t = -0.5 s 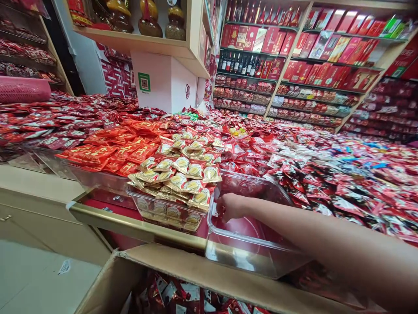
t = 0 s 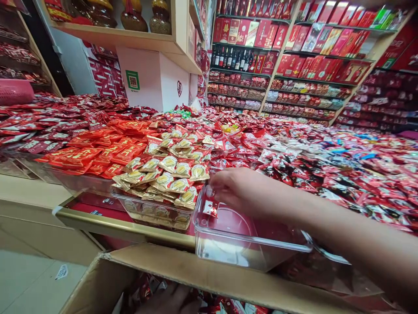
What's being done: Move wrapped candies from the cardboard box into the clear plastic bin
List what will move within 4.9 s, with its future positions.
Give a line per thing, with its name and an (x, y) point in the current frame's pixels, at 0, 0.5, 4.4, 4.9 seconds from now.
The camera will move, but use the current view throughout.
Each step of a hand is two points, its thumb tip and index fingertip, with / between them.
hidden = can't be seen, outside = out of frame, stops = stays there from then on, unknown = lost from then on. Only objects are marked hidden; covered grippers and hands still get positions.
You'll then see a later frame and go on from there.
right hand: (220, 194)/(214, 194) outside unknown

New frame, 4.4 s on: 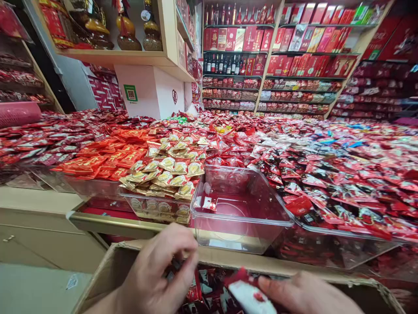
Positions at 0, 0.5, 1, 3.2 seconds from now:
left hand: (189, 259)/(197, 254) (191, 251)/(195, 251) (186, 250)/(191, 251) outside

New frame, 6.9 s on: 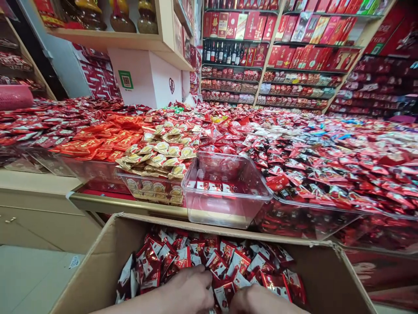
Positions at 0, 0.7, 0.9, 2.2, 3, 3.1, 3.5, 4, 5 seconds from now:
red and white wrapped candy: hidden (235, 269) (231, 254) hidden hidden hidden hidden hidden hidden
red and white wrapped candy: hidden hidden hidden hidden (226, 303) (225, 302) (233, 174) (202, 206) (199, 204)
left hand: outside (227, 253)/(225, 257) (223, 251)/(221, 249) (203, 273)/(208, 269) (219, 304)/(222, 300) (219, 303)/(222, 300) (184, 263)/(189, 261) (172, 301)/(185, 286) (173, 295)/(186, 287)
right hand: outside (237, 261)/(232, 272) (234, 263)/(241, 263) (243, 281)/(248, 285) (222, 300)/(220, 285) (221, 303)/(221, 292) (233, 176)/(242, 179) (203, 212)/(204, 205) outside

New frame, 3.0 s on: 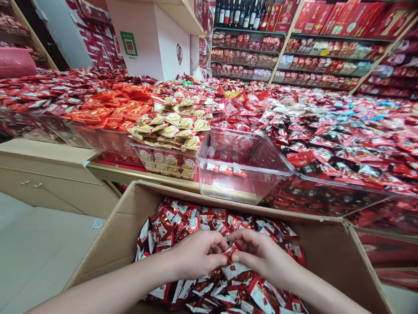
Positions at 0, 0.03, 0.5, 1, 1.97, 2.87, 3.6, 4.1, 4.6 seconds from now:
red and white wrapped candy: (233, 260) (232, 259) (250, 145) (212, 180) (208, 178) stops
red and white wrapped candy: hidden hidden hidden hidden hidden (227, 227) (245, 141) (227, 183) (223, 181)
left hand: (229, 260)/(230, 257) (229, 259)/(231, 257) (198, 224)/(202, 224) (187, 253)/(198, 244) (185, 251)/(195, 246) (233, 227)/(221, 226) (205, 235)/(207, 234) unknown
right hand: (232, 256)/(229, 246) (231, 259)/(230, 251) (254, 143)/(264, 146) (214, 184)/(215, 177) (236, 281)/(239, 278) (236, 231)/(230, 226) (251, 144)/(251, 124) (223, 183)/(225, 176) (220, 185)/(222, 184)

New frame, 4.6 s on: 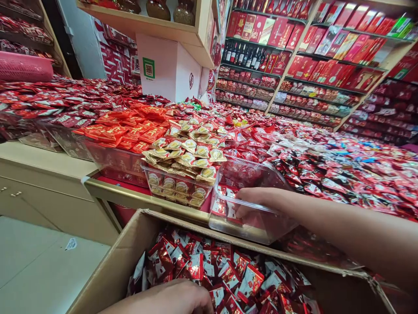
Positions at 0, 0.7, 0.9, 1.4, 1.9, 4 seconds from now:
red and white wrapped candy: hidden hidden (194, 270) (250, 287) (244, 275) (258, 217)
right hand: (236, 221)/(239, 220) outside outside (265, 288)/(261, 303) outside/(253, 296) unknown

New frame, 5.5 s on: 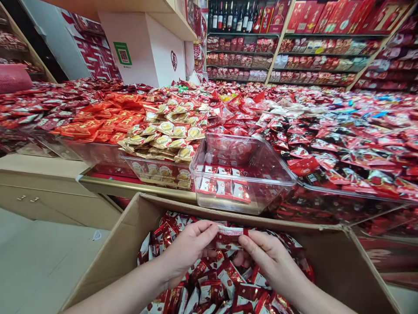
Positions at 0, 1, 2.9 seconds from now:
red and white wrapped candy: (230, 235) (222, 257) hidden
left hand: (221, 226)/(227, 232) (229, 257)/(221, 250) (218, 287)/(222, 289)
right hand: (240, 240)/(232, 251) (226, 263)/(231, 263) (207, 193)/(213, 189)

